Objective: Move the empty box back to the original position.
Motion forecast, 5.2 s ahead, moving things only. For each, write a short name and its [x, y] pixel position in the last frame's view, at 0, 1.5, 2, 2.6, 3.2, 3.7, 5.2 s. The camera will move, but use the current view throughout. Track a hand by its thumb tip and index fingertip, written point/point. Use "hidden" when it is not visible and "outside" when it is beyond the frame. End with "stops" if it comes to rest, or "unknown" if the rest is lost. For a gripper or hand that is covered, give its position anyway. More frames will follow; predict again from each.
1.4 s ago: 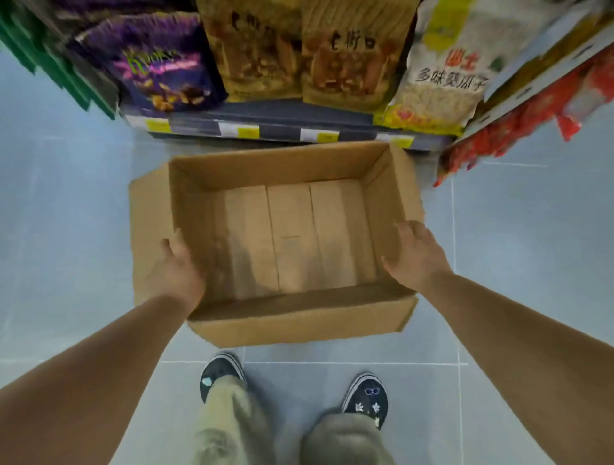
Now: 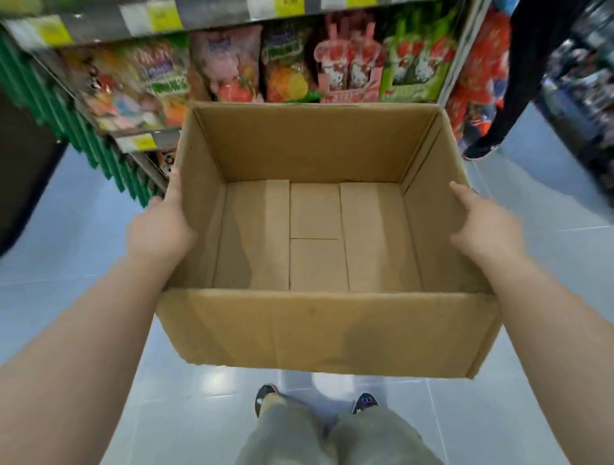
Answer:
open brown cardboard box: [321, 238] outside outside outside outside outside outside
left hand: [182, 231]/[172, 164] outside outside outside outside unknown

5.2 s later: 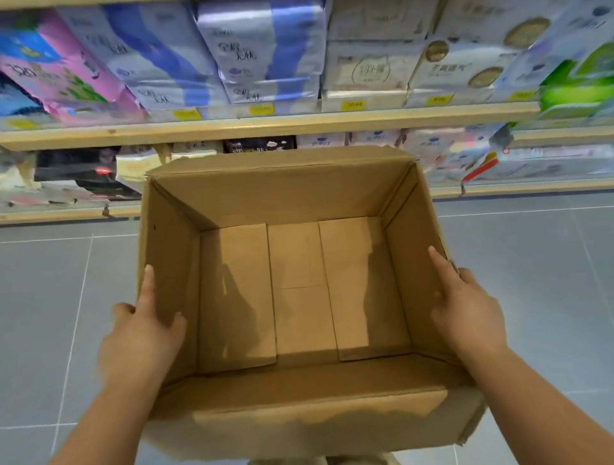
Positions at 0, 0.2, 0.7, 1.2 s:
open brown cardboard box: [302, 295] [300, 299] [297, 295] [291, 289]
left hand: [179, 308]/[142, 264] [209, 314]/[181, 281] [234, 305]/[215, 280] [262, 310]/[239, 281]
right hand: [445, 296]/[437, 244] [414, 302]/[409, 259] [379, 302]/[374, 271] [347, 295]/[358, 272]

